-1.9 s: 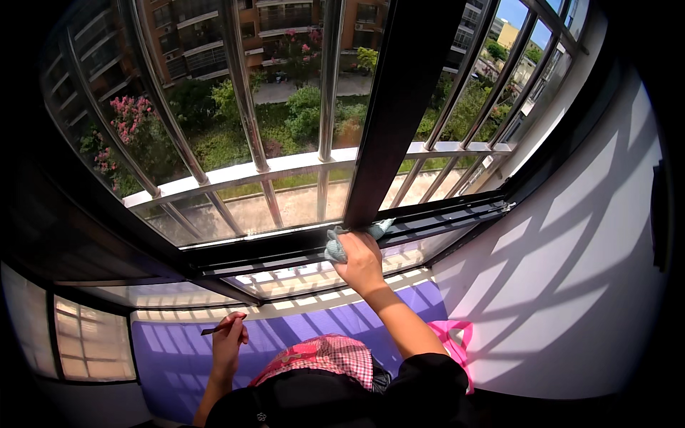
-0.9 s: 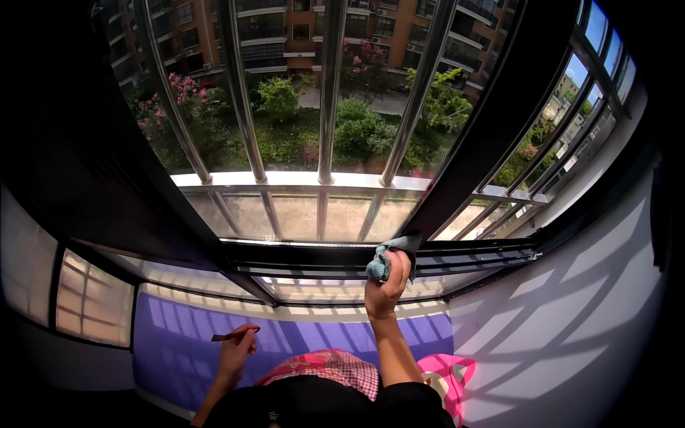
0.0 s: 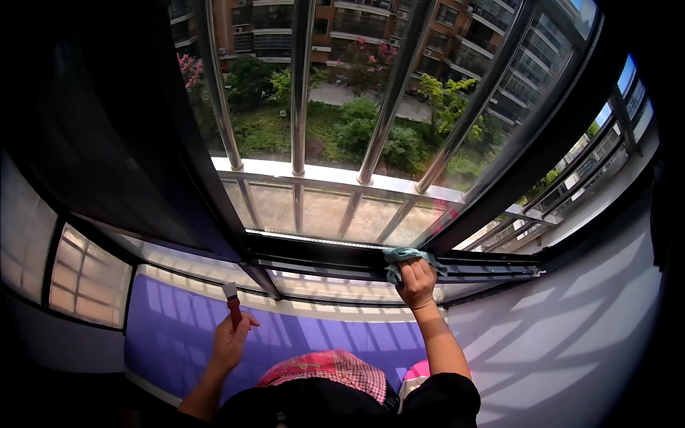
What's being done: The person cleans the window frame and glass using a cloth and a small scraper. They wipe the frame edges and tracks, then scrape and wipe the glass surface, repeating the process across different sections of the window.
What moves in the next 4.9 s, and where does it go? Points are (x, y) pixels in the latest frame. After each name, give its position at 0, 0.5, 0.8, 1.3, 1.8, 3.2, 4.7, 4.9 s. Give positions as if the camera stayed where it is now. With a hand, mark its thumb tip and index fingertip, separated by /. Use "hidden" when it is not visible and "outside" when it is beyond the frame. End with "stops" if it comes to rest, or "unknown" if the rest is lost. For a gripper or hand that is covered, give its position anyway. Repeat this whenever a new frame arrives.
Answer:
light blue-green cloth: (411, 262) (429, 262) (452, 264) (488, 264) (511, 267) (495, 333) (376, 265) (343, 268)
small red-handled scraper: (233, 304) (263, 312) (222, 306) (270, 258) (340, 231) (468, 245) (183, 302) (200, 315)
black-framed sliding glass pane: (348, 128) (351, 130) (366, 129) (420, 134) (441, 147) (473, 156) (313, 109) (313, 109)
left hand: (246, 320)/(254, 324) (271, 326)/(274, 325) (243, 319)/(247, 319) (263, 234)/(249, 241) (328, 209)/(317, 211) (451, 222)/(439, 230) (201, 300)/(210, 294) (218, 314)/(226, 310)
right hand: (401, 271)/(397, 258) (425, 269)/(421, 263) (448, 271)/(446, 264) (484, 271)/(484, 266) (503, 275)/(504, 266) (510, 332)/(503, 322) (364, 285)/(364, 265) (333, 289)/(331, 273)

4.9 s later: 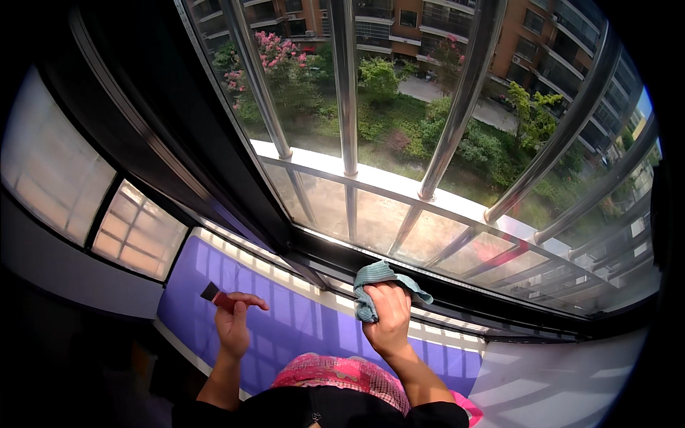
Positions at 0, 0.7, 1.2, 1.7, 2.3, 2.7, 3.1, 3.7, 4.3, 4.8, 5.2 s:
light blue-green cloth: (385, 286) (370, 280) (304, 255) (320, 258) (304, 257) (340, 247) (354, 306) (375, 391) (264, 358) (258, 336) (234, 280)
small red-handled scraper: (221, 299) (213, 299) (203, 259) (186, 245) (150, 336) (102, 275) (101, 181) (131, 158) (162, 180) (164, 194) (175, 213)
black-framed sliding mesh screen: (123, 102) (123, 102) (123, 102) (123, 102) (123, 102) (119, 64) (144, 49) (243, 32) (104, 101) (104, 108) (87, 123)
left hand: (239, 301)/(249, 299) (224, 300)/(236, 301) (209, 262)/(221, 263) (184, 249)/(196, 250) (155, 331)/(166, 329) (106, 272)/(116, 268) (108, 175)/(111, 168) (133, 155)/(135, 146) (164, 183)/(158, 165) (167, 192)/(172, 176) (179, 211)/(182, 196)
right hand: (369, 304)/(370, 288) (361, 293)/(361, 281) (294, 248)/(310, 241) (317, 243)/(322, 245) (298, 240)/(311, 246) (332, 245)/(333, 239) (447, 274)/(449, 275) (387, 380)/(395, 380) (259, 358)/(268, 350) (262, 325)/(271, 319) (233, 268)/(246, 264)

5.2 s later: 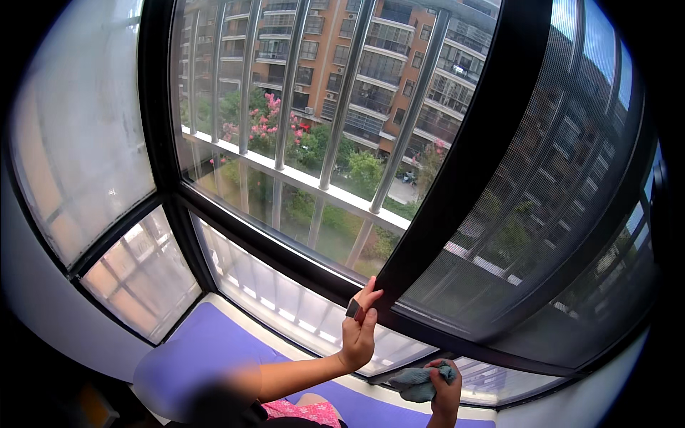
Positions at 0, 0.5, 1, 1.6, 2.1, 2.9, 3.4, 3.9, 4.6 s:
light blue-green cloth: (421, 381) (430, 401) (432, 405) (441, 408) (438, 338) (387, 313) (208, 206) (198, 196) (261, 236)
small red-handled scraper: (355, 310) hidden hidden (428, 345) (283, 346) (252, 355) (176, 345) (111, 313) (91, 316)
black-framed sliding mesh screen: (541, 187) (597, 249) (620, 269) (584, 298) (584, 298) (584, 298) hidden hidden hidden
left hand: (371, 311)/(380, 292) (431, 339)/(442, 323) (467, 352)/(478, 336) (440, 352)/(451, 351) (296, 352)/(303, 356) (260, 358)/(267, 361) (184, 344)/(192, 345) (115, 305)/(116, 301) (87, 306)/(85, 297)
right hand: (431, 369)/(433, 363) (462, 388)/(447, 383) (464, 400)/(448, 390) (467, 405)/(457, 395) (414, 334)/(428, 325) (363, 317)/(368, 301) (201, 220)/(197, 201) (194, 209)/(191, 195) (261, 259)/(250, 238)

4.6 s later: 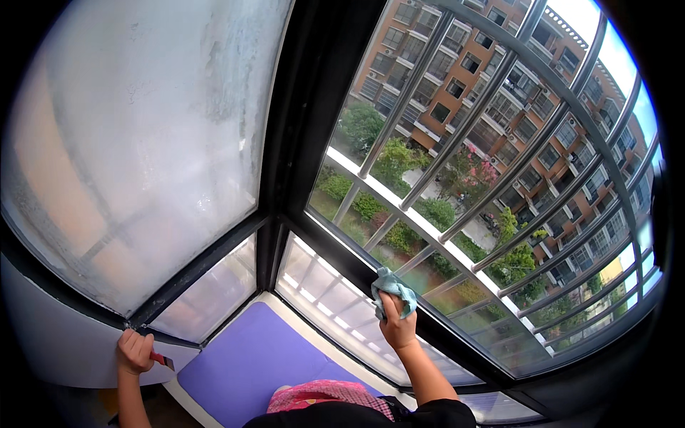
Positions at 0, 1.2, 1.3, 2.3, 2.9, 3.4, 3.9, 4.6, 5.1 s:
light blue-green cloth: (393, 291) (298, 222) (297, 217) (245, 237) (218, 261) (219, 265) (280, 350) (319, 332) (292, 247)
small red-handled scraper: (159, 358) (119, 359) (120, 358) (131, 366) (115, 375) (142, 357) (241, 330) (280, 303) (256, 288)
left hand: (151, 346)/(148, 336) (100, 338)/(94, 328) (100, 338)/(95, 328) (111, 338)/(108, 330) (107, 347)/(104, 341) (152, 355)/(154, 351) (248, 345)/(262, 350) (292, 312)/(294, 311) (270, 302)/(267, 296)
right hand: (387, 311)/(384, 293) (286, 240)/(281, 222) (284, 237)/(281, 222) (240, 251)/(236, 236) (215, 280)/(204, 265) (225, 284)/(211, 266) (267, 334)/(267, 333) (323, 310)/(311, 313) (290, 266)/(287, 255)

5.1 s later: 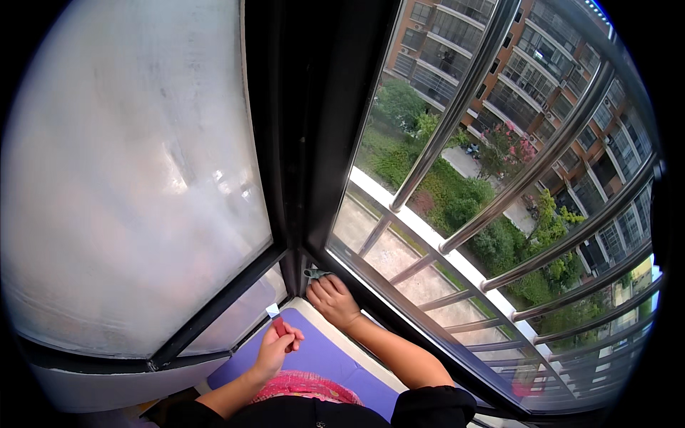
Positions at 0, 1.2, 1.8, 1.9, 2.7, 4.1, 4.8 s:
light blue-green cloth: (316, 275) (317, 301) (388, 331) (409, 351) (490, 405) (538, 413) (568, 412)
small red-handled scraper: (277, 321) (256, 337) (288, 338) (294, 340) (354, 348) hidden hidden
left hand: (292, 335)/(289, 330) (273, 346)/(271, 343) (299, 347)/(299, 345) (310, 346)/(311, 344) (377, 331)/(389, 304) (458, 303)/(479, 291) (458, 305)/(477, 295)
right hand: (314, 297)/(310, 285) (314, 304)/(314, 294) (394, 357)/(392, 350) (413, 370)/(411, 364) (487, 402)/(491, 402) (537, 409)/(541, 411) (565, 408)/(569, 410)

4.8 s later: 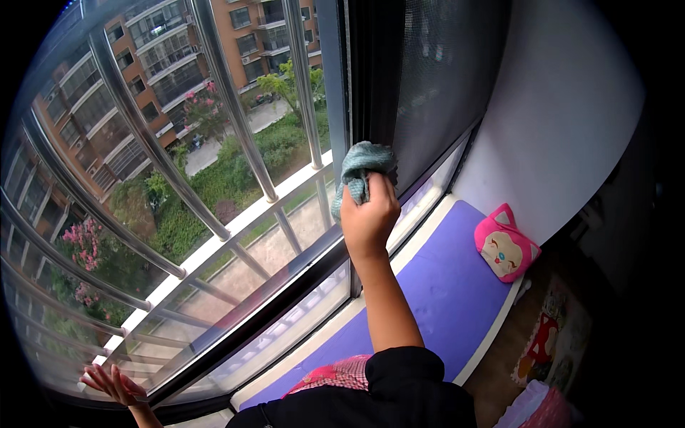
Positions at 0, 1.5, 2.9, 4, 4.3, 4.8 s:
light blue-green cloth: (364, 171) (357, 68) (407, 284) (401, 247) (443, 303) (415, 318)
small red-handled scraper: hidden hidden hidden (175, 389) (185, 385) (252, 345)
black-framed sliding glass pane: (182, 171) (182, 171) (182, 171) (173, 186) (171, 203) (163, 187)
left hand: (117, 376)/(109, 362) (123, 374)/(115, 361) (115, 383)/(105, 370) (159, 366)/(159, 348) (178, 377)/(172, 345) (250, 334)/(237, 300)
right hand: (352, 180)/(359, 170) (331, 83)/(339, 43) (416, 264)/(410, 258) (409, 232)/(408, 220) (444, 286)/(437, 274) (420, 298)/(418, 295)

